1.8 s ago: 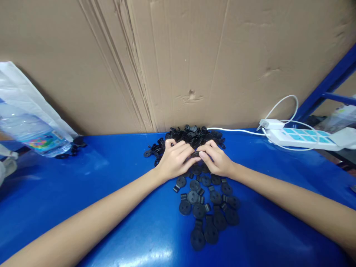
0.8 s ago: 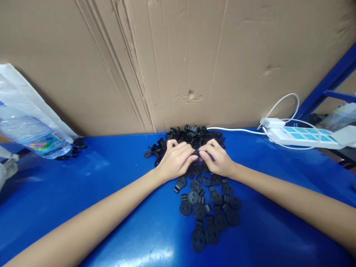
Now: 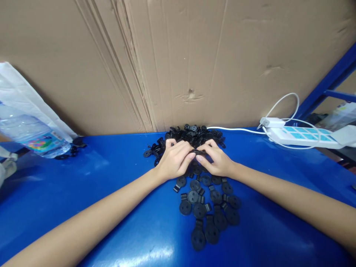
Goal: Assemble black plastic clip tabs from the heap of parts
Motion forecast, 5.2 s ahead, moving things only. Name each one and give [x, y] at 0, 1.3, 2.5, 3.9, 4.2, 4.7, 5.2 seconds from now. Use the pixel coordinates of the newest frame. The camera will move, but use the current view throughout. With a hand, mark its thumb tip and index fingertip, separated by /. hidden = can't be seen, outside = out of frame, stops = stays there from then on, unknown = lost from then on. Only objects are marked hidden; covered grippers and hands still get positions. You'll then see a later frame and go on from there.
right hand: [197, 158]/[196, 155] [200, 157]/[197, 156] [199, 156]/[198, 158] [199, 156]/[196, 152] [196, 158]/[195, 155] [199, 150]/[199, 152] [199, 150]/[199, 152]

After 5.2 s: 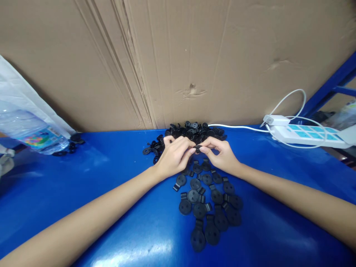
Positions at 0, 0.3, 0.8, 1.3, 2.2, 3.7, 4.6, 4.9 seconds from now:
left hand: [194, 150]/[193, 150] [193, 148]/[193, 148] [194, 149]/[195, 148] [196, 153]/[196, 150] [197, 154]/[193, 157] [194, 148]/[193, 151] stops
right hand: [200, 148]/[199, 150] [200, 148]/[198, 148] [200, 148]/[203, 151] [200, 150]/[205, 155] [200, 157]/[201, 155] [202, 148]/[203, 151] [201, 152]/[199, 150] [200, 153]/[200, 151]

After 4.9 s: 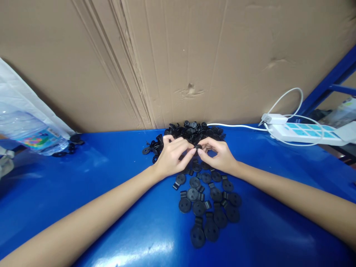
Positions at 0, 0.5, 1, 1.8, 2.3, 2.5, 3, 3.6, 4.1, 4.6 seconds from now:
black plastic clip tab: [198, 147] [197, 147] [197, 144] [194, 145] [196, 145] [196, 144] [196, 145] [197, 146] [210, 147] [215, 161]
left hand: [194, 150]/[192, 152] [192, 147]/[191, 150] [192, 146]/[190, 148] [195, 148]/[192, 146] [194, 148]/[193, 147] [193, 147]/[191, 149] [193, 148]/[193, 146] [193, 148]/[196, 146] [193, 150]/[195, 141] [190, 148]/[194, 143]
right hand: [199, 152]/[199, 150] [200, 149]/[199, 151] [200, 145]/[200, 148] [199, 149]/[195, 146] [200, 146]/[199, 148] [198, 147]/[195, 144] [200, 147]/[199, 145] [200, 147]/[198, 147] [210, 146]/[207, 144] [207, 144]/[203, 143]

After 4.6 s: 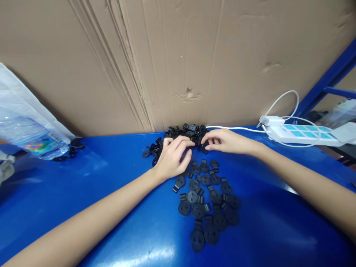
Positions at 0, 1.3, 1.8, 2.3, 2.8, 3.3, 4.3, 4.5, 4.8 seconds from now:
black plastic clip tab: hidden [194, 143] [197, 148] [195, 148] [197, 149] [195, 150] stops
left hand: [190, 151]/[194, 146] [190, 146]/[189, 144] [194, 151]/[194, 149] [190, 150]/[192, 153] [195, 152]/[194, 151] [192, 151]/[191, 153] [193, 153]/[191, 156] [194, 154]/[192, 157] [198, 156]/[195, 152]
right hand: [206, 147]/[203, 146] [195, 150]/[194, 141] [196, 151]/[197, 150] [198, 152]/[196, 151] [200, 150]/[201, 155] [197, 152]/[196, 151] [196, 158]/[194, 152] [198, 156]/[197, 157] [201, 152]/[200, 157]

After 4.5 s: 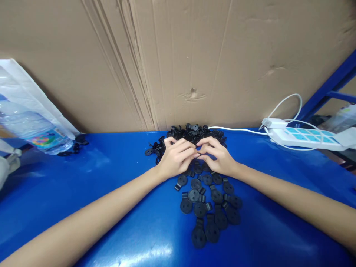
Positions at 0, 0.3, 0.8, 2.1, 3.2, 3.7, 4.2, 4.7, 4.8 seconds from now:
black plastic clip tab: [198, 151] [198, 152] [198, 152] [200, 150] [198, 148] [199, 148] [198, 148] [196, 142] [196, 143]
left hand: [196, 153]/[194, 156] [200, 155]/[197, 151] [200, 154]/[196, 150] [198, 152]/[198, 149] [197, 151]/[197, 149] [197, 151]/[197, 149] [197, 151]/[197, 149] [193, 146]/[194, 144] [193, 146]/[194, 144]
right hand: [200, 155]/[199, 156] [203, 151]/[202, 156] stops

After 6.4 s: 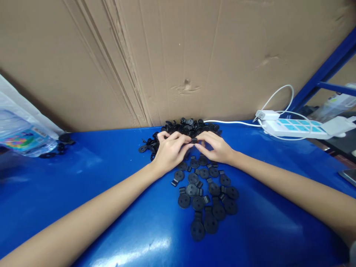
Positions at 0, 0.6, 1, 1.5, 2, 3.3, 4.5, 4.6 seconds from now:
black plastic clip tab: [194, 141] [195, 141] [194, 143] [194, 144] [195, 140] [189, 148] [197, 145] [196, 143]
left hand: [191, 144]/[188, 143] [192, 145]/[190, 143] [193, 146]/[193, 143] [192, 146]/[190, 145] [192, 146]/[190, 142] [182, 148]/[191, 146] [193, 147]/[191, 144] [192, 146]/[190, 145]
right hand: [196, 145]/[194, 144] [198, 145]/[193, 139] [198, 147]/[194, 142] [197, 147]/[191, 141] [199, 142]/[191, 137] [200, 146]/[196, 154] [194, 148]/[193, 152] [194, 149]/[192, 151]

